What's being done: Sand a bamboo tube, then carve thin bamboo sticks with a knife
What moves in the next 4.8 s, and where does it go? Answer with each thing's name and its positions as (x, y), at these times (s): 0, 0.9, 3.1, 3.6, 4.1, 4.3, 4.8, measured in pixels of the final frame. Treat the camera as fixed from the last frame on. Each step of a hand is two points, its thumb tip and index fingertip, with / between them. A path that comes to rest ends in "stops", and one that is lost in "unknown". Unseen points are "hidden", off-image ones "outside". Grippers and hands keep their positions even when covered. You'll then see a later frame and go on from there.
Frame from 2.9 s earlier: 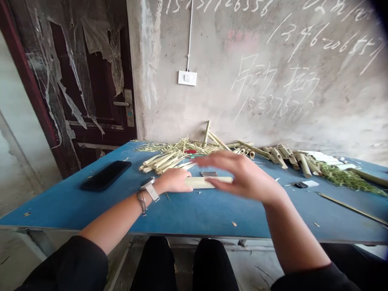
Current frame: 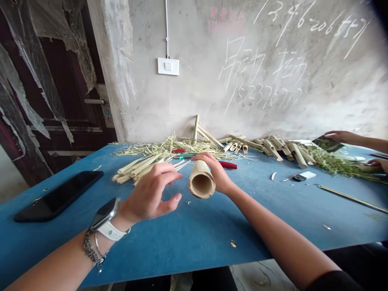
pale bamboo tube: (201, 175) (200, 178) (184, 171) stops
small dark piece of sandpaper: (196, 184) (196, 184) (196, 184) (206, 191) (205, 193) (198, 191) (206, 170)
right hand: (196, 173)/(191, 162) (193, 176)/(188, 165) (205, 177)/(200, 176) (213, 178)/(199, 178) (210, 186)/(197, 181) (201, 185)/(193, 180) (208, 168)/(199, 163)

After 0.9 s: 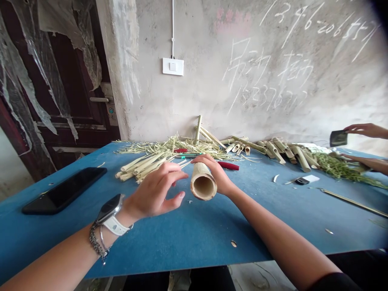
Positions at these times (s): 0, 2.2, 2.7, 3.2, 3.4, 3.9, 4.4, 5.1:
pale bamboo tube: (202, 177) (186, 170) (186, 170) (186, 170) (186, 170) (186, 173) (190, 168) (194, 159)
small dark piece of sandpaper: (199, 183) (199, 183) (208, 190) (207, 191) (201, 190) (209, 169) (222, 152) (226, 146)
right hand: (196, 175)/(191, 164) (207, 177)/(201, 176) (215, 178)/(201, 178) (212, 186)/(198, 180) (203, 185)/(195, 180) (210, 168)/(201, 163) (216, 162)/(202, 148) (222, 156)/(210, 138)

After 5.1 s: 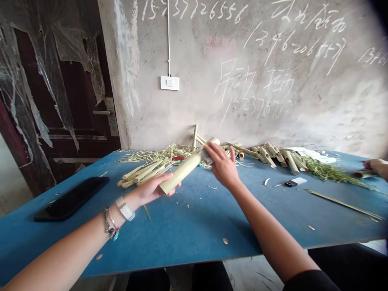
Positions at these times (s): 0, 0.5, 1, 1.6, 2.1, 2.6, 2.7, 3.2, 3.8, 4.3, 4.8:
pale bamboo tube: (189, 166) (195, 166) (195, 173) (196, 174) (194, 177) (193, 177) (192, 177) (194, 169) stops
small dark piece of sandpaper: (206, 156) (221, 156) (223, 153) (225, 155) (221, 159) (218, 161) (217, 162) (217, 162) (213, 166) (200, 178) (207, 172)
left hand: (172, 173)/(182, 178) (175, 180)/(182, 179) (185, 194)/(185, 186) (186, 200)/(186, 194) (186, 198)/(186, 197) (186, 197)/(186, 194) (186, 197)/(186, 193) (181, 191)/(179, 181) (172, 183)/(171, 172) (175, 185)/(174, 173) (176, 187)/(174, 177)
right hand: (213, 162)/(202, 147) (224, 149)/(219, 148) (210, 158)/(214, 150) (223, 149)/(221, 148) (220, 150)/(217, 150) (220, 152)/(216, 149) (219, 153)/(216, 149) (218, 155)/(219, 156) (215, 154)/(210, 150) (202, 167)/(197, 166) (210, 159)/(205, 159)

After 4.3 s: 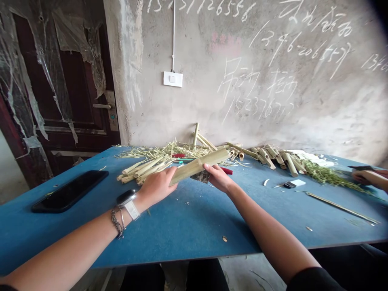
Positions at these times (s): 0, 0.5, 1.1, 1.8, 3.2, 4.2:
pale bamboo tube: (197, 166) (195, 166) (193, 167) (190, 169) (188, 168) (191, 178)
small dark piece of sandpaper: (202, 175) (209, 169) (206, 170) (212, 164) (204, 166) (197, 171)
left hand: (176, 182)/(176, 170) (177, 183)/(175, 174) (178, 184)/(175, 174) (180, 188)/(180, 178) (183, 184)/(181, 179) (184, 192)/(185, 185)
right hand: (204, 165)/(199, 164) (213, 157)/(207, 157) (202, 170)/(200, 166) (210, 161)/(212, 155) (208, 168)/(197, 162) (194, 175)/(186, 165)

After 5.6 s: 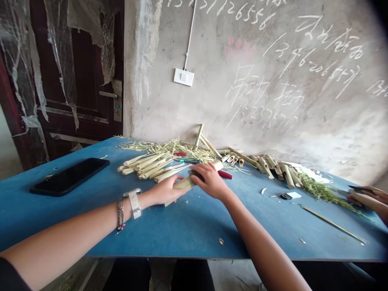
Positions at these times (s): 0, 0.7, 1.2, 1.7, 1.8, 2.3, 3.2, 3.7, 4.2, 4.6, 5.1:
pale bamboo tube: (192, 181) (193, 180) (194, 182) (197, 184) (197, 183) (195, 183) (196, 184) (200, 185) (201, 186) (201, 186) (191, 182)
small dark piece of sandpaper: (198, 175) (197, 171) (202, 170) (207, 169) (208, 169) (211, 168) hidden hidden hidden (213, 167) (203, 171)
left hand: (186, 190)/(185, 180) (188, 191)/(186, 181) (188, 191)/(185, 178) (189, 194)/(189, 181) (189, 195)/(189, 181) (188, 194)/(187, 180) (189, 195)/(189, 184) (190, 199)/(190, 190) (188, 200)/(190, 192) (189, 199)/(191, 184) (187, 187)/(186, 180)
right hand: (195, 174)/(191, 168) (197, 171)/(191, 164) (191, 177)/(186, 171) (192, 175)/(186, 172) (204, 167)/(199, 166) (206, 166)/(203, 167) (187, 178)/(184, 175) (184, 182)/(181, 175) (185, 182)/(182, 177) (208, 163)/(207, 162) (200, 175)/(195, 168)

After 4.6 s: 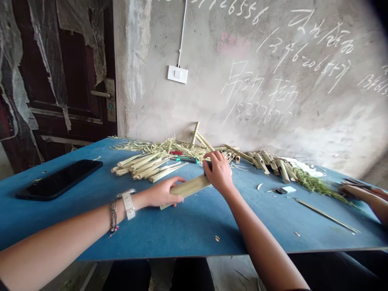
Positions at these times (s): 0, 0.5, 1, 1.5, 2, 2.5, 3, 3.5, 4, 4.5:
pale bamboo tube: (196, 185) (186, 181) (187, 179) (187, 179) (187, 180) (187, 179) (187, 172) stops
small dark piece of sandpaper: (208, 165) (198, 169) (194, 169) (194, 169) (194, 169) (195, 169) (193, 162) (187, 168) (185, 168) (191, 163)
left hand: (184, 198)/(186, 183) (182, 186)/(181, 180) (181, 184)/(182, 182) (182, 185)/(182, 181) (182, 184)/(181, 181) (182, 185)/(182, 181) (182, 180)/(182, 179) stops
right hand: (203, 161)/(202, 160) (195, 174)/(190, 167) (193, 172)/(188, 165) (193, 173)/(188, 167) (193, 172)/(188, 167) (193, 171)/(187, 164) (202, 171)/(185, 156) (191, 173)/(182, 160) (189, 172)/(183, 160) (193, 169)/(186, 159)

